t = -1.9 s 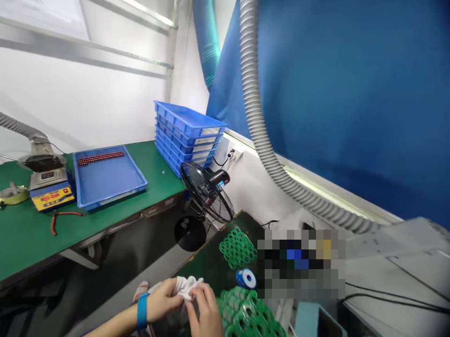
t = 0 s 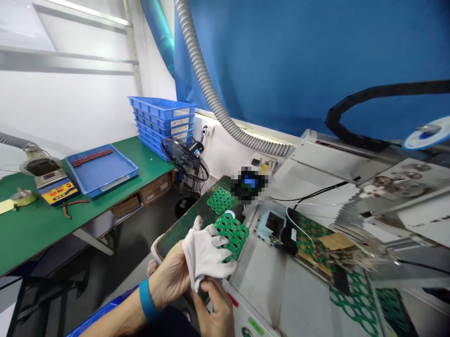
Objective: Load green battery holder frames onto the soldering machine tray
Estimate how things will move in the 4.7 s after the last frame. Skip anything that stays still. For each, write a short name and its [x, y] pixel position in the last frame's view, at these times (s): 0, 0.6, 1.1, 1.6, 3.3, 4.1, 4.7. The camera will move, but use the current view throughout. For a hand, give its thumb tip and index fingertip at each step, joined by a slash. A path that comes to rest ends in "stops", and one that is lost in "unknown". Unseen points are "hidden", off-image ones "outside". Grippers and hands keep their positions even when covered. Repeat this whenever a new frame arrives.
white work glove: [207, 256] [216, 290] [224, 247] [225, 248] [233, 261] [211, 283] hidden
white work glove: hidden [194, 241] [182, 232] [247, 297] [260, 296] stops
left hand: [201, 230]/[223, 230] [189, 254]/[193, 236] [180, 251]/[184, 228] [211, 290]/[214, 284] [234, 277]/[243, 261] [237, 264]/[237, 240] [230, 292]/[235, 288]
right hand: [196, 285]/[195, 294] [237, 283]/[233, 282] [205, 260]/[204, 253] [255, 311]/[250, 310] [219, 288]/[212, 293] outside outside/[215, 322]

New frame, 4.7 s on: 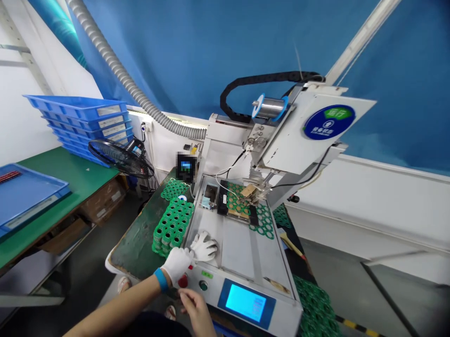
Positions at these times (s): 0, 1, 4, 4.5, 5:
white work glove: [203, 247] [181, 272] [160, 270] outside hidden
left hand: [185, 260]/[190, 255] [170, 272]/[171, 270] [170, 301]/[171, 294] unknown
right hand: [183, 292]/[177, 291] [188, 273]/[184, 275] unknown

